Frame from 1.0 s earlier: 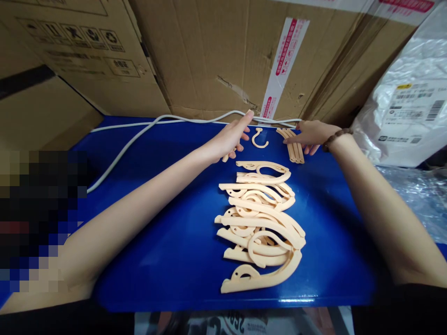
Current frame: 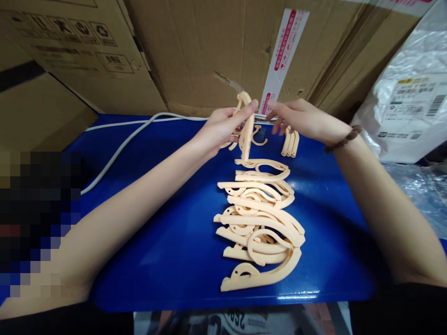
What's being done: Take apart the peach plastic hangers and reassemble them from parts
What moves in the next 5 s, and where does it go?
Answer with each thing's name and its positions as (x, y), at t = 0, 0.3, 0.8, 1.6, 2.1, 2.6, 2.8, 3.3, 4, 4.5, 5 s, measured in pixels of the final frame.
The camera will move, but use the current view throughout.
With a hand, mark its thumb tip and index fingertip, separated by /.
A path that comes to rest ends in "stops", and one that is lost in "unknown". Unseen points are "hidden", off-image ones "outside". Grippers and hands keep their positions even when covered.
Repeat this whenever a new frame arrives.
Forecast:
peach folding hanger: (246, 123) (262, 109) (275, 105) (303, 91) (263, 91) (276, 112) (300, 95) (307, 139) (299, 138) (297, 137) hidden
peach hanger hook: hidden hidden (251, 121) (261, 139) stops
peach hanger end piece: hidden hidden hidden hidden (242, 127) (240, 94) (216, 128) (217, 136) hidden hidden hidden
left hand: (255, 103)/(244, 120) (242, 92)/(246, 112) (254, 92)/(252, 109) (265, 128)/(254, 135) (248, 93)/(256, 103) (244, 87)/(243, 104) (230, 104)/(230, 118) (226, 122)/(217, 131) (235, 138)/(240, 127) (238, 137)/(243, 121) (249, 157)/(252, 157)
right hand: (271, 105)/(270, 126) (262, 108)/(262, 118) (274, 103)/(271, 110) (293, 82)/(291, 83) (286, 95)/(283, 87) (274, 101)/(267, 117) (299, 93)/(293, 101) (310, 147)/(305, 142) (281, 136)/(295, 128) (281, 138)/(285, 131) (262, 155)/(261, 157)

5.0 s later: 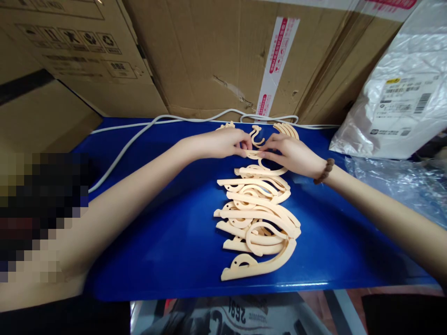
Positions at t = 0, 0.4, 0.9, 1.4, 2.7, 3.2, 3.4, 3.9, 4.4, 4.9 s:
peach folding hanger: (263, 158) (284, 135) (310, 142) (337, 143) (246, 131) (247, 129) (247, 130) (242, 141) (266, 120) (308, 124)
peach hanger end piece: hidden hidden (258, 128) (217, 138) hidden hidden hidden hidden hidden hidden
peach curved hanger arm: hidden hidden hidden hidden (300, 116) (303, 139) (296, 137) (297, 142) stops
left hand: (247, 155)/(250, 155) (259, 106)/(264, 108) (261, 106)/(258, 116) (227, 124)/(217, 128) (244, 152)/(255, 139) (248, 146)/(256, 136) (249, 145)/(256, 137) (256, 113)/(250, 132) (249, 108)/(248, 122) (246, 122)/(249, 133)
right hand: (259, 153)/(258, 155) (272, 107)/(272, 111) (281, 114)/(281, 125) (288, 109)/(279, 120) (292, 116)/(299, 128) (281, 128)/(297, 125) (278, 134)/(292, 125) (276, 130)/(291, 125) (269, 115)/(268, 125) (290, 110)/(285, 117)

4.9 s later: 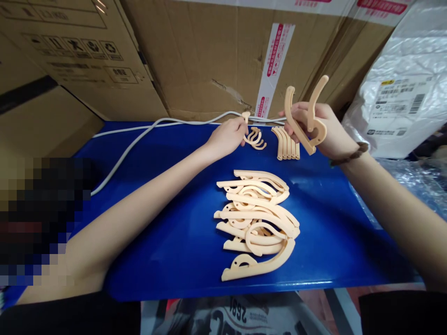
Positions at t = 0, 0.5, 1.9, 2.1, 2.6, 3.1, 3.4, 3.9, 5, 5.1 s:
peach folding hanger: (305, 126) (316, 123) (312, 113) (313, 131) (302, 141) stops
peach folding hanger: (270, 257) (270, 257) (270, 257) (270, 257) (270, 257) (270, 257) (270, 257) (268, 262) (327, 142) (343, 137)
peach hanger end piece: hidden hidden (225, 127) (229, 135) (230, 139) (230, 136) (230, 136) (230, 136) hidden hidden
peach hanger end piece: hidden hidden hidden hidden hidden hidden hidden hidden (247, 134) (233, 128)
left hand: (244, 124)/(247, 135) (250, 132)/(241, 142) (227, 118)/(232, 126) (230, 125)/(228, 127) (236, 137)/(235, 132) (228, 187)/(231, 175) (232, 178)/(233, 171) (247, 175)/(247, 169) (254, 119)/(246, 128) (235, 114)/(232, 123)
right hand: (287, 112)/(282, 119) (301, 104)/(295, 113) (303, 109)/(306, 111) (306, 126)/(310, 128) (309, 151)/(303, 150) (299, 149)/(293, 147) (257, 197)/(264, 186) (255, 217)/(260, 213) (280, 117)/(292, 130) (288, 117)/(294, 133)

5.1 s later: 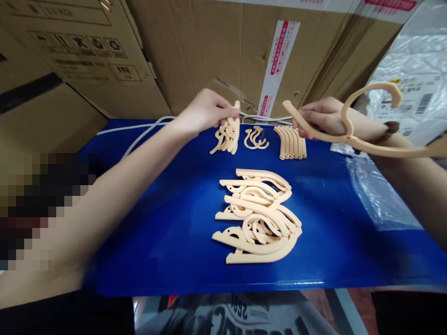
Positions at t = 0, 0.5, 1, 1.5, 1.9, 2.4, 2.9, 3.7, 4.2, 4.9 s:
peach folding hanger: (347, 137) (349, 142) (263, 111) (258, 123) (246, 133) (245, 136) (263, 135) (327, 135) (313, 136) (272, 110)
peach hanger end piece: (235, 127) (235, 138) hidden hidden hidden hidden hidden hidden hidden hidden
peach curved hanger arm: hidden hidden hidden (278, 123) (314, 130) (308, 141) stops
peach hanger hook: hidden hidden hidden hidden hidden hidden (248, 139) (261, 132) (260, 139) (260, 141)
left hand: (238, 113)/(234, 121) (217, 128)/(208, 132) (267, 123)/(270, 123) (256, 152)/(269, 138) (254, 146)/(260, 134) (257, 119)/(258, 133) (261, 122)/(258, 128) (255, 119)/(259, 129) (265, 132)/(258, 138) (263, 112)/(266, 122)
right hand: (292, 116)/(297, 133) (301, 111)/(292, 117) (303, 113)/(315, 105) (275, 123)/(272, 131) (309, 120)/(312, 129) (297, 131)/(307, 133) (255, 136)/(256, 144) (299, 97)/(292, 108) (300, 101)/(291, 110) (284, 115)/(286, 120)

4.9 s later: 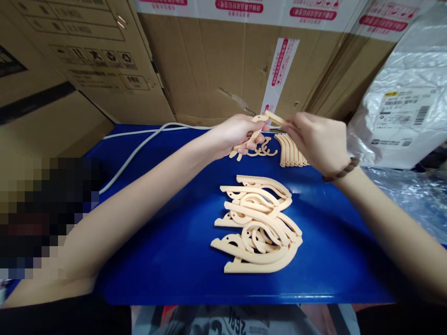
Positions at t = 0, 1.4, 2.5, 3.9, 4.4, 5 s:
peach folding hanger: (272, 119) (313, 151) (306, 151) stops
peach folding hanger: (263, 256) (263, 256) (263, 256) (310, 164) (339, 142) (329, 139)
peach hanger end piece: (254, 133) (238, 140) hidden hidden hidden hidden
peach hanger end piece: hidden hidden hidden (257, 147) (235, 132) (230, 140)
left hand: (263, 120)/(266, 130) (261, 152)/(264, 143) (265, 158)/(269, 130) (265, 119)/(265, 138) (240, 121)/(231, 134) (222, 131)/(210, 140)
right hand: (284, 124)/(286, 128) (317, 155)/(313, 155) (326, 153)/(312, 152) (288, 126)/(290, 123) (293, 114)/(287, 122) (312, 106)/(303, 101)

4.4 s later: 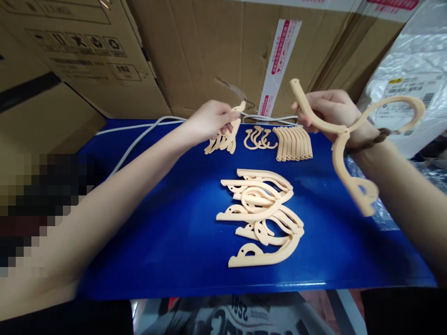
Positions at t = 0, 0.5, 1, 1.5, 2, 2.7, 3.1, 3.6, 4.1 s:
peach folding hanger: (344, 131) (333, 129) (251, 105) (259, 129) (272, 147) (269, 132) (269, 121) (286, 107) (309, 127)
peach hanger end piece: (235, 124) (230, 133) (230, 133) (230, 133) (230, 133) hidden hidden hidden hidden
peach curved hanger arm: hidden hidden hidden (275, 130) (287, 131) (283, 139) (280, 144) stops
peach hanger hook: hidden hidden hidden hidden hidden hidden hidden (267, 129) (260, 135)
left hand: (240, 113)/(231, 127) (221, 124)/(209, 134) (250, 122)/(261, 117) (245, 148)/(259, 135) (260, 150)/(271, 148) (269, 133)/(266, 134) (263, 86)/(255, 110) (270, 99)/(267, 119) (265, 132)/(257, 141)
right hand: (295, 104)/(289, 113) (314, 95)/(305, 90) (287, 112)/(297, 101) (276, 127)/(278, 137) (284, 126)/(283, 131) (282, 130)/(284, 132) (271, 101)/(272, 125) (290, 111)/(281, 106) (304, 96)/(292, 98)

